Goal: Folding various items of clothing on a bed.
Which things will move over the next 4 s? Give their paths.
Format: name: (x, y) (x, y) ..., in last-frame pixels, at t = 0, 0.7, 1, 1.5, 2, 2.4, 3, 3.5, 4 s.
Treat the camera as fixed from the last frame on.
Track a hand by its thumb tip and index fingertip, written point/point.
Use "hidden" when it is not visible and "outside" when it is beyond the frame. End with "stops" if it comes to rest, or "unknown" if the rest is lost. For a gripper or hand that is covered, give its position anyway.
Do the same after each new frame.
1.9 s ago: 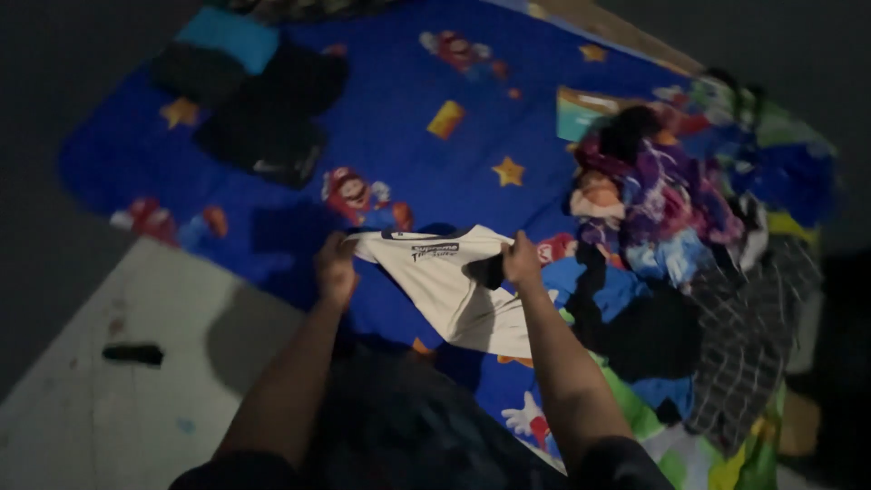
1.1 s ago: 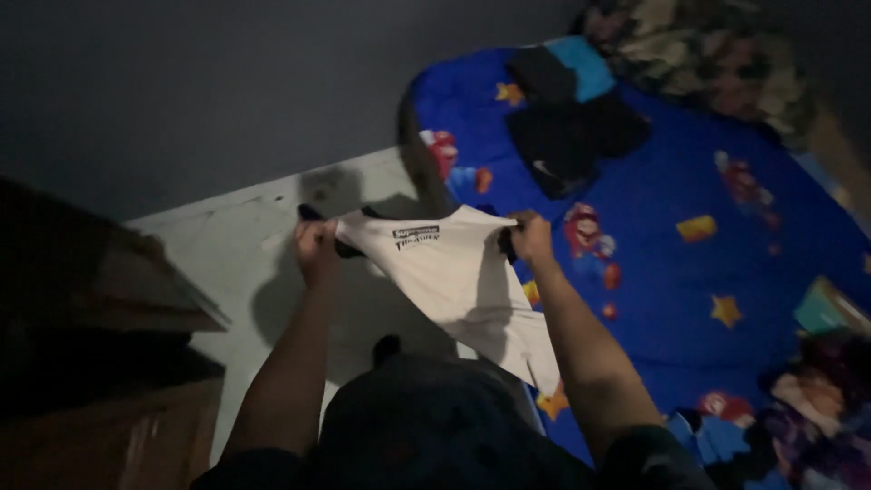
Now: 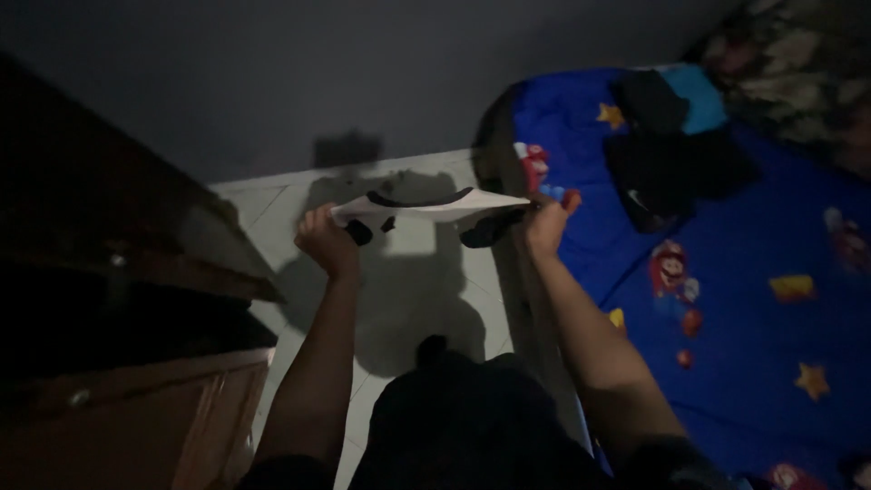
white T-shirt with black sleeves: (425, 208) (541, 275) (596, 330) (769, 370) outside (867, 343) (803, 327) (748, 325) (725, 333)
left hand: (328, 209)/(335, 211) (491, 199)/(497, 203) (600, 233)/(607, 235) (853, 246)/(853, 245) outside outside outside (742, 259)/(742, 245) (634, 309)/(628, 310)
right hand: (535, 205)/(528, 198) (657, 356)/(665, 361) outside outside outside outside outside (802, 401)/(788, 407) (705, 397)/(697, 404)

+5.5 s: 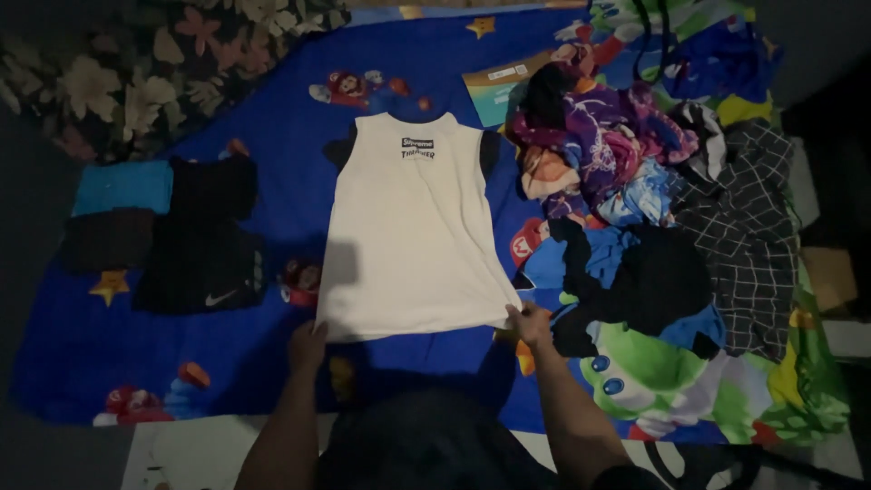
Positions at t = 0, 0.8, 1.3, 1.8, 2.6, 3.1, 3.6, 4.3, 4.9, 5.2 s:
white T-shirt with black sleeves: (414, 231) (412, 313) (410, 319) (406, 319) (377, 292) (376, 279) (380, 299) (382, 289) (381, 279) (388, 271)
left hand: (329, 320)/(323, 323) (308, 411)/(305, 413) (306, 415)/(310, 414) (371, 331)/(374, 336) (431, 251)/(439, 219) (429, 222)/(436, 197) (433, 219)/(435, 210) (433, 204)/(428, 197) (464, 241)/(473, 207) (459, 215)/(466, 204)
right hand: (502, 301)/(512, 310) (497, 419)/(506, 422) (510, 431)/(511, 430) (528, 329)/(527, 333) (463, 241)/(469, 217) (491, 236)/(499, 235) (513, 250)/(519, 249) (526, 243)/(533, 253) (505, 255)/(516, 257) (475, 243)/(481, 237)

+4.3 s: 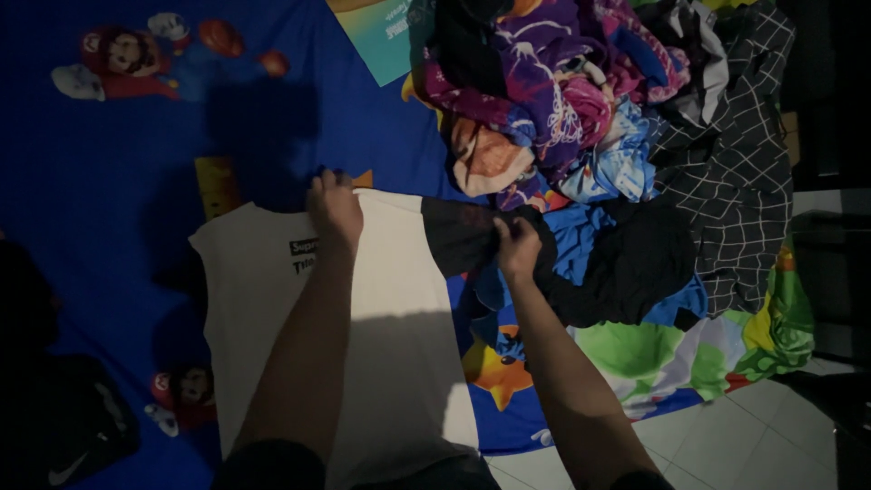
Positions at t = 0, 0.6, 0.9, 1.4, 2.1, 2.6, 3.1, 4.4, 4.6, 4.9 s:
white T-shirt with black sleeves: (338, 347) (332, 342) (338, 335) (330, 332) (330, 341) (367, 344) (355, 340) (311, 351) (310, 345) (302, 342)
left hand: (359, 192)/(349, 185) (421, 249)/(420, 194) (404, 211)/(408, 190) (375, 210)/(376, 209) (399, 237)/(399, 219) (417, 287)/(402, 247) (378, 348)/(363, 318) (187, 267)/(179, 246) (185, 250)/(177, 244) (148, 272)/(148, 274)
right hand: (498, 218)/(507, 223) (476, 243)/(488, 233) (437, 251)/(442, 235) (422, 285)/(414, 268) (421, 342)/(414, 311) (460, 379)/(453, 349) (451, 395)/(441, 362) (235, 306)/(218, 260) (212, 285)/(203, 230) (201, 282)/(202, 221)

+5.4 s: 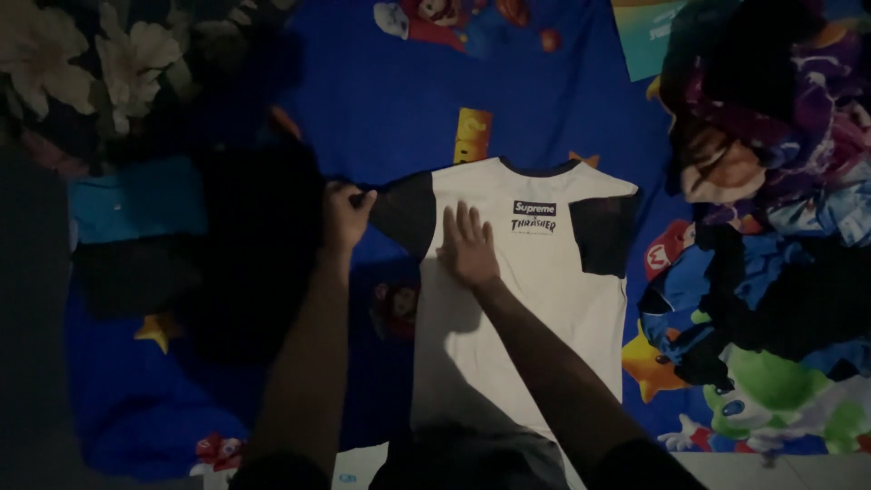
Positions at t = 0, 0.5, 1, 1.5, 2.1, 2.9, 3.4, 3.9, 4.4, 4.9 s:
white T-shirt with black sleeves: (520, 306) (512, 314) (506, 316) (513, 318) (521, 324) (535, 340) (535, 340) (515, 342) (514, 336) (479, 332)
left hand: (374, 189)/(363, 193) (380, 200)/(371, 194) (426, 232)/(441, 218) (428, 276)/(440, 210) (457, 280)/(459, 209) (509, 334)/(510, 299) (611, 283)/(629, 256) (603, 234)/(609, 228) (579, 230)/(589, 226) (529, 241)/(523, 205)
right hand: (435, 249)/(447, 205) (427, 259)/(435, 221) (470, 238)/(484, 238) (451, 278)/(452, 263) (530, 335)/(536, 311) (570, 383)/(591, 351) (597, 392)/(610, 374) (583, 398)/(594, 379) (572, 427)/(569, 431) (507, 430)/(501, 406)

